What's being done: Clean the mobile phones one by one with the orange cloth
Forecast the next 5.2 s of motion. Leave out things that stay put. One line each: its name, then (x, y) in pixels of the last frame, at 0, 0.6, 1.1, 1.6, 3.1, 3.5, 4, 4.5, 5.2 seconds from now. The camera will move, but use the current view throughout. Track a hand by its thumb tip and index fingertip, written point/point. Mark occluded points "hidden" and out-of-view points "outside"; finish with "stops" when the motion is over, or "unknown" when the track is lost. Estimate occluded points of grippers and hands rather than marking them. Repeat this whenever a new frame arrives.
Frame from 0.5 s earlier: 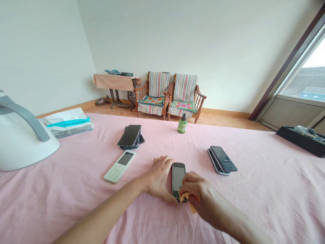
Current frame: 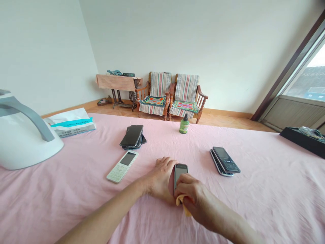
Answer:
black touchscreen phone: (180, 178) (181, 184) (182, 184) (182, 182) (180, 181) (180, 180) (181, 182) (182, 186) (182, 185)
orange cloth: (183, 203) (186, 184) (190, 183) (191, 207) (186, 205) (187, 205) (191, 208) (182, 172) (181, 179)
right hand: (192, 200)/(181, 208) (192, 186)/(180, 188) (197, 184)/(184, 186) (197, 202)/(184, 210) (191, 198)/(182, 208) (193, 199)/(183, 208) (196, 203)/(183, 210) (188, 170)/(178, 170) (187, 176)/(176, 179)

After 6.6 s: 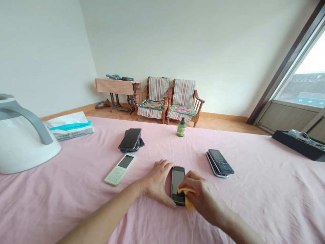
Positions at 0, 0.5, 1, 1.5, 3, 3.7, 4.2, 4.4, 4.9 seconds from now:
black touchscreen phone: (178, 185) (178, 185) (179, 185) (178, 188) (179, 185) (182, 181) (183, 180) (181, 174) (183, 178)
orange cloth: (188, 197) (189, 194) (188, 189) (179, 182) (189, 178) (194, 203) (206, 189) (205, 188) (203, 189)
left hand: (175, 211)/(180, 170) (176, 210)/(180, 170) (175, 210)/(180, 170) (175, 211)/(178, 174) (175, 210)/(181, 170) (168, 196)/(178, 165) (174, 191)/(176, 175) (170, 184)/(175, 169) (168, 189)/(179, 172)
right hand: (192, 193)/(179, 193) (193, 192)/(181, 191) (191, 186)/(181, 187) (182, 177)/(173, 179) (191, 180)/(181, 178) (196, 202)/(185, 198) (204, 179)/(200, 181) (204, 180)/(199, 180) (202, 180)/(196, 179)

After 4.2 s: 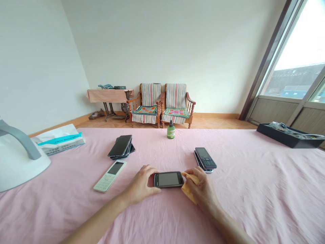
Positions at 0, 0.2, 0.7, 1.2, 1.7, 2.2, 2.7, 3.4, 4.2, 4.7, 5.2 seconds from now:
black touchscreen phone: (169, 180) (167, 174) (168, 177) (168, 175) (170, 178) (170, 183) (172, 181) (173, 182) (166, 181) (160, 176) (161, 173)
orange cloth: (189, 186) (189, 185) (187, 185) (186, 186) (186, 177) (182, 180) (184, 181) (183, 182) (176, 180) (164, 181) (159, 184)
left hand: (161, 191)/(163, 176) (158, 185)/(161, 170) (155, 190)/(163, 172) (154, 187)/(162, 170) (158, 187)/(163, 178) (163, 195)/(167, 193) (162, 195)/(167, 193) (162, 194)/(166, 193) (157, 189)/(160, 188) (152, 187)/(155, 188) (153, 187)/(153, 189)
right hand: (188, 176)/(184, 179) (188, 177)/(184, 178) (186, 177)/(181, 177) (185, 178)/(181, 178) (187, 173)/(180, 170) (183, 177)/(175, 174) (190, 182)/(179, 178) (187, 184)/(176, 181) (180, 177)/(171, 177) (168, 179)/(158, 179) (163, 183)/(153, 185)

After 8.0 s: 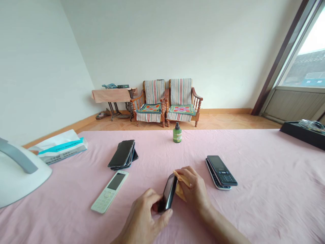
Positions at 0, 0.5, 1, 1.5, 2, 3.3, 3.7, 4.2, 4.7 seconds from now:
black touchscreen phone: (169, 192) (166, 190) (165, 191) (165, 192) (165, 190) (167, 189) (167, 192) (163, 194) (159, 192)
orange cloth: (180, 184) (169, 201) (166, 197) (169, 190) (178, 184) (173, 216) (173, 214) (178, 208) (178, 207)
left hand: (168, 210)/(167, 212) (161, 212)/(161, 216) (159, 211)/(158, 220) (159, 210)/(158, 217) (159, 210)/(157, 216) (163, 213)/(161, 215) (157, 185)/(173, 182) (157, 187)/(161, 187) (153, 193)/(159, 190)
right hand: (180, 180)/(173, 176) (173, 206)/(160, 201) (172, 199)/(160, 198) (174, 192)/(162, 190) (177, 173)/(172, 177) (181, 216)/(163, 210) (184, 216)/(166, 213) (184, 204)/(172, 198) (177, 192)/(176, 198)

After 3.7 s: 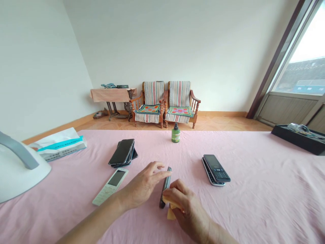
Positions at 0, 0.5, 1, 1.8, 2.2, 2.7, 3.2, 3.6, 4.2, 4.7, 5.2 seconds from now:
black touchscreen phone: (166, 186) (162, 188) (158, 186) (155, 189) (156, 190) (157, 191) (160, 190) (172, 193) (168, 189) stops
orange cloth: (171, 206) (175, 201) (175, 200) (174, 198) (175, 199) (175, 201) (185, 196) (190, 187) (182, 201) (178, 206) (177, 206)
left hand: (157, 180)/(172, 177) (156, 182)/(160, 182) (153, 187)/(158, 185) (152, 182)/(152, 184) (152, 188)/(155, 187) (151, 189)/(154, 188) (152, 189)/(156, 188) (158, 188)/(166, 186) (161, 184)/(159, 173) (167, 179)/(163, 170) (167, 207)/(167, 167)
right hand: (181, 208)/(164, 205) (181, 197)/(170, 192) (175, 187)/(173, 192) (177, 188)/(173, 189) (175, 182)/(173, 188) (179, 192)/(172, 191) (188, 186)/(184, 185) (191, 177)/(188, 177) (182, 192)/(178, 195) (183, 200)/(177, 198) (182, 199)/(176, 197)

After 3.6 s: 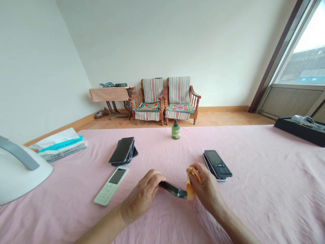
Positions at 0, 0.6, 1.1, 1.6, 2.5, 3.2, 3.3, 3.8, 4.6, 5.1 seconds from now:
black touchscreen phone: (173, 190) (169, 186) (169, 185) (168, 184) (168, 187) (166, 188) (166, 191) (165, 191) (165, 194) (165, 195)
orange cloth: (191, 184) (183, 197) (179, 203) (179, 202) (180, 202) (174, 208) (172, 198) (170, 205) (170, 201) (169, 186)
left hand: (159, 185)/(167, 183) (162, 181)/(160, 171) (168, 176)/(164, 168) (168, 204)/(167, 164) (163, 209)/(165, 167) (165, 215)/(165, 171) (165, 218)/(166, 173) (164, 220)/(167, 175) stops
right hand: (192, 173)/(189, 174) (183, 189)/(179, 191) (184, 196)/(178, 195) (183, 196)/(178, 194) (184, 196)/(178, 193) (179, 202)/(167, 203) (176, 194)/(165, 197) (174, 201)/(163, 206) (174, 198)/(164, 205) (170, 185)/(163, 190)

